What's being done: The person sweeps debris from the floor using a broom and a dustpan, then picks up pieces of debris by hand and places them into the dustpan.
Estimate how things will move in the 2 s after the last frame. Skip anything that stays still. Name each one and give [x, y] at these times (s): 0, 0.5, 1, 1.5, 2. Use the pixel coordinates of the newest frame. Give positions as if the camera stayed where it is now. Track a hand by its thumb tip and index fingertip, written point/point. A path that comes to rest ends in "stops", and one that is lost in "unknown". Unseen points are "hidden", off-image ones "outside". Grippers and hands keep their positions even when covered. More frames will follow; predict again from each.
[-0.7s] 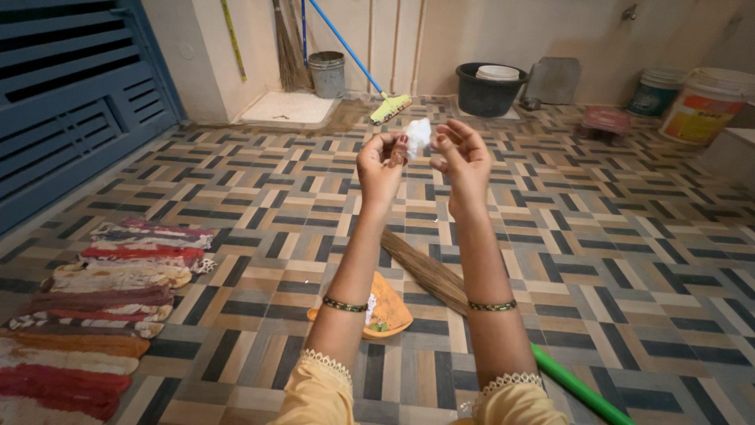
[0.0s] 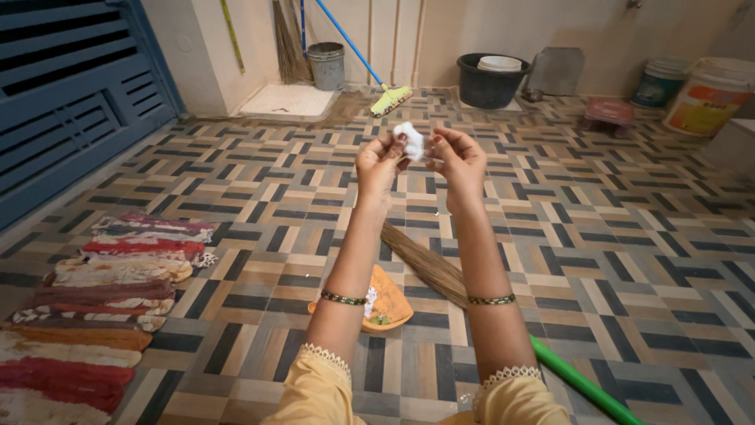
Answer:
white crumpled paper scrap: [409, 141] [414, 136] [414, 152] [435, 216] [493, 323]
left hand: [403, 141]/[405, 137] [408, 144]/[407, 141] [402, 152]/[404, 151] [429, 220]/[429, 214] [426, 285]/[431, 277]
right hand: [437, 139]/[433, 133] [423, 148]/[420, 143] [428, 150]/[420, 154] [444, 219]/[442, 217] [499, 318]/[503, 323]

